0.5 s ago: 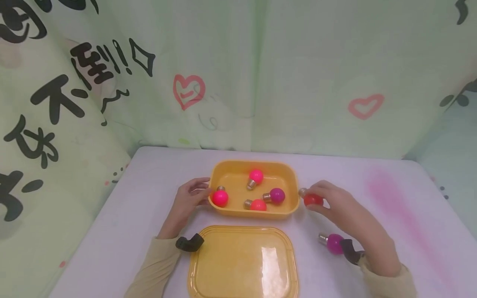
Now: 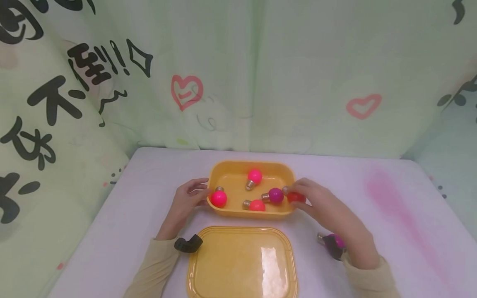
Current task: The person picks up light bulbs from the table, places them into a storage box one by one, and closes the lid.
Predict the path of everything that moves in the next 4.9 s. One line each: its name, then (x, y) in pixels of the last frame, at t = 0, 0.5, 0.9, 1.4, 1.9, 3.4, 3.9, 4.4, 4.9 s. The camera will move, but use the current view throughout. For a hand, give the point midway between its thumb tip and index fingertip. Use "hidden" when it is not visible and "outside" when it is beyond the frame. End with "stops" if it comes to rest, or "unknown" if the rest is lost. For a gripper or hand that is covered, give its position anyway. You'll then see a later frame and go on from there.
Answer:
red light bulb: (295, 196) (285, 198) (280, 198) (276, 196) (274, 197) (278, 199) stops
right hand: (294, 199) (286, 202) (281, 202) (276, 199) (274, 200) (295, 203) (308, 214) (318, 228) (324, 239)

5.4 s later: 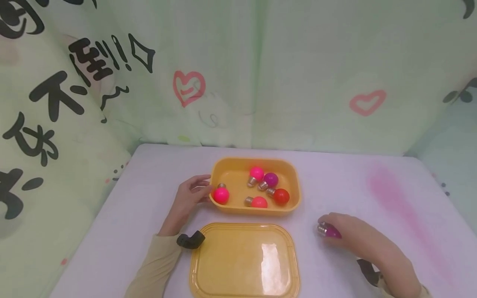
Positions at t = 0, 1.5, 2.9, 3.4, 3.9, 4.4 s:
purple light bulb: (330, 231) (312, 207) (279, 193) (273, 192) (270, 190) (268, 191)
right hand: (325, 231) (307, 211) (280, 195) (270, 194) stops

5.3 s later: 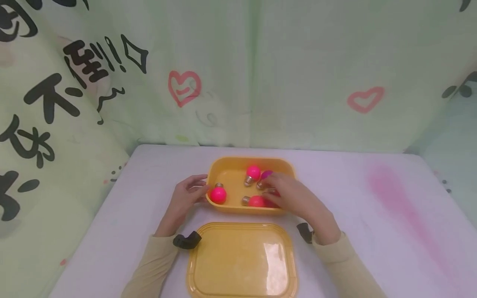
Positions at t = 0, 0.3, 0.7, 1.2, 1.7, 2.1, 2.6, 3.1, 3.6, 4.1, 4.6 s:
left hand: (216, 181) (216, 181) (206, 181) (200, 193) (200, 204) (197, 217) (199, 233) (201, 239) (203, 242) (204, 240) (202, 231)
right hand: (267, 192) (272, 193) (279, 195) (294, 201) (300, 216) (300, 228) (297, 238) (295, 242) (296, 239) (294, 239) (295, 232)

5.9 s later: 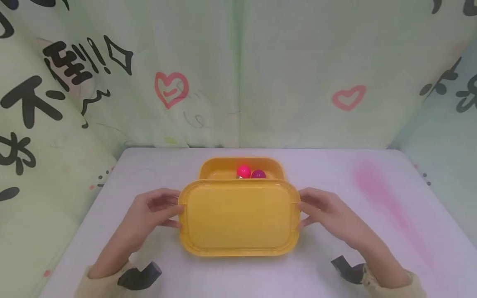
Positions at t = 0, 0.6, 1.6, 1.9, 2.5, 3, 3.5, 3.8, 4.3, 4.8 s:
yellow plastic lid: (239, 218) (241, 201) (250, 195) (251, 198) (253, 190) (253, 184) (249, 182) (246, 179) (243, 176) (243, 177)
left hand: (193, 201) (190, 188) (194, 186) (198, 188) (202, 182) (206, 182) (205, 178) (203, 176) (201, 171) (204, 170)
right hand: (296, 202) (303, 191) (315, 187) (313, 192) (310, 180) (311, 175) (304, 173) (300, 172) (295, 168) (293, 169)

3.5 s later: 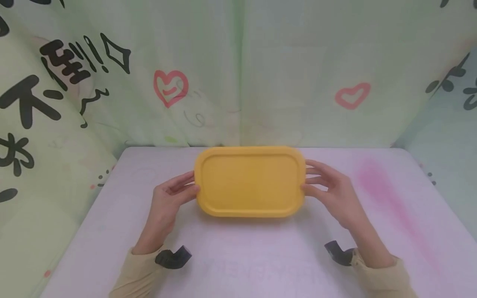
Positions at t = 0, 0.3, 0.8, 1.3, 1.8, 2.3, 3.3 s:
right hand: (306, 173) (302, 172) (297, 168) (294, 168) (292, 170) stops

